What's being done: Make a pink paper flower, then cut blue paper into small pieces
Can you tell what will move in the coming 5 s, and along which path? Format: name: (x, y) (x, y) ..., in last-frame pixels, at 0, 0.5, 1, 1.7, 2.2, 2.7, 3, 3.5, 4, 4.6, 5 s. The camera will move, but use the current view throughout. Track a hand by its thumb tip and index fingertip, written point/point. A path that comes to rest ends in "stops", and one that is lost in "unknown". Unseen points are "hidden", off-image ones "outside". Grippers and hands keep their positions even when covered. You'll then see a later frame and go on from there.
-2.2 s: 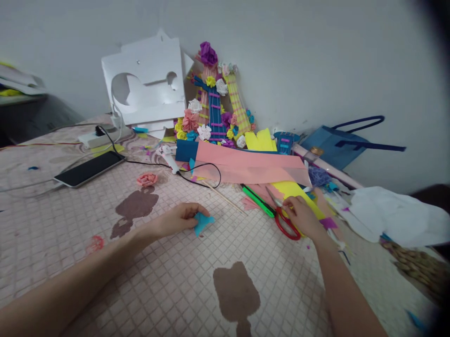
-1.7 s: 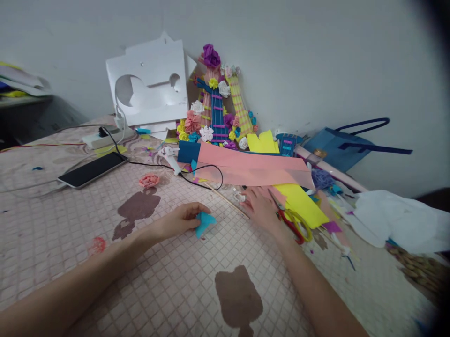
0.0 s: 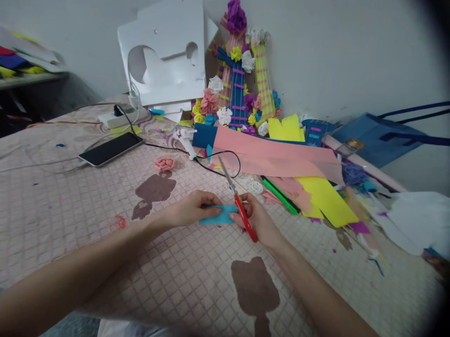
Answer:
red and yellow scissors: (238, 202) (248, 201) (250, 200) (253, 198) (254, 198) (250, 199) (248, 200) (245, 204) (246, 204) (251, 204) (251, 207)
light blue paper strip: (219, 215) (227, 212) (224, 212) (227, 211) (227, 210) (219, 211) (219, 210) (212, 208) (205, 191) (212, 189) (208, 178)
left hand: (221, 214)/(221, 215) (218, 200)/(217, 207) (219, 216)/(219, 204) (205, 215)/(219, 215) (212, 217)/(218, 216) (197, 211)/(215, 209) (193, 212)/(215, 209) (206, 207)/(211, 204) (205, 181)/(206, 183) (204, 195)/(214, 184) (200, 185)/(210, 170)
right hand: (227, 217)/(239, 205) (237, 216)/(246, 204) (239, 215)/(248, 205) (242, 211)/(251, 202) (243, 210)/(251, 202) unknown

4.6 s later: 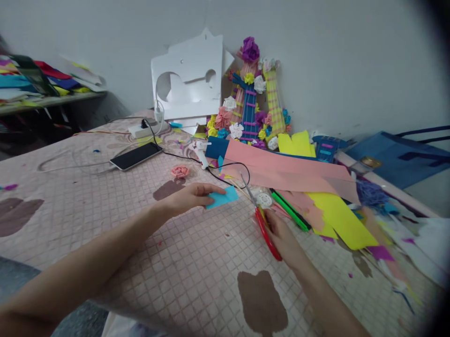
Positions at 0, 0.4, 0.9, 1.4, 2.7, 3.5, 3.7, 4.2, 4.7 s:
red and yellow scissors: (259, 213) (259, 217) (249, 228) stops
light blue paper strip: (222, 197) (219, 186) (218, 182) (221, 189) (222, 191) stops
left hand: (215, 202)/(224, 193) (212, 192)/(221, 179) (214, 193)/(223, 174) (217, 201)/(228, 180) (221, 203)/(230, 175) stops
right hand: (254, 220)/(257, 222) (256, 227)/(249, 224) (250, 243)/(239, 235) (250, 242)/(238, 236) (246, 240)/(238, 238) (249, 242)/(238, 238) (250, 241)/(237, 238) (248, 241)/(241, 243) (248, 241)/(245, 245)

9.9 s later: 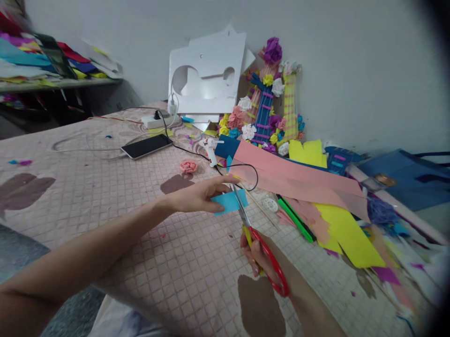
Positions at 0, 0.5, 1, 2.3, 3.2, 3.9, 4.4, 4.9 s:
red and yellow scissors: (249, 229) (249, 229) (259, 219) (272, 222) (255, 222) (267, 216) (268, 215) (247, 230)
light blue paper strip: (229, 201) (230, 200) (216, 186) (246, 221) (232, 206) (236, 222) (236, 206) (222, 174)
left hand: (228, 211)/(244, 183) (228, 212)/(243, 184) (218, 191)/(219, 172) (239, 228)/(251, 204) (233, 205)/(229, 198) (244, 220)/(236, 219) (238, 206)/(230, 206) (219, 174)/(221, 174)
right hand: (249, 241)/(242, 249) (242, 240)/(243, 249) (260, 228)/(266, 226) (250, 223)/(250, 224) (261, 236)/(268, 228) (248, 227)/(253, 222) (257, 222)/(259, 222) (241, 244)/(233, 240)

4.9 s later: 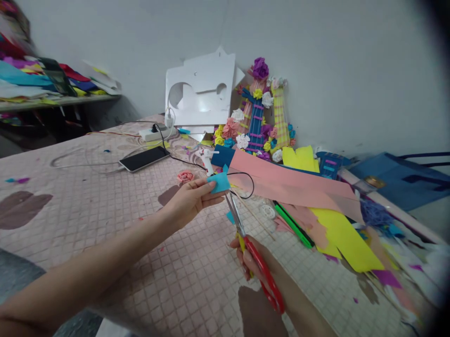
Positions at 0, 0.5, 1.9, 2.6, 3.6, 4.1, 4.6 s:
light blue paper strip: (219, 183) (222, 190) (225, 195) (225, 195) (227, 201) stops
left hand: (215, 184)/(218, 184) (221, 191)/(226, 189) (224, 195)/(229, 194) (222, 194)/(227, 193) (224, 201)/(230, 200) stops
right hand: (240, 253)/(233, 250) (235, 250)/(231, 247) (232, 244)/(235, 253) (230, 243)/(237, 255) (234, 237)/(233, 250) stops

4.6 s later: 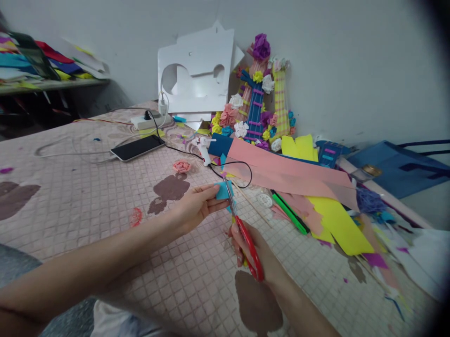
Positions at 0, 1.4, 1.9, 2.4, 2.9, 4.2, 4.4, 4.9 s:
red and yellow scissors: (237, 220) (270, 218) (261, 222) (268, 222) stops
light blue paper strip: (223, 190) (218, 198) (217, 198) (234, 230) (240, 223) (236, 223) stops
left hand: (220, 188)/(227, 189) (221, 194)/(222, 190) (221, 195)/(222, 193) (240, 227)/(244, 210) (232, 226)/(242, 226) (240, 228)/(235, 213) (239, 229)/(235, 213) (239, 232)/(235, 213)
right hand: (230, 224)/(230, 237) (274, 226)/(275, 213) (268, 234)/(272, 229) (242, 227)/(242, 231) (247, 221)/(248, 228) (239, 227)/(241, 232) stops

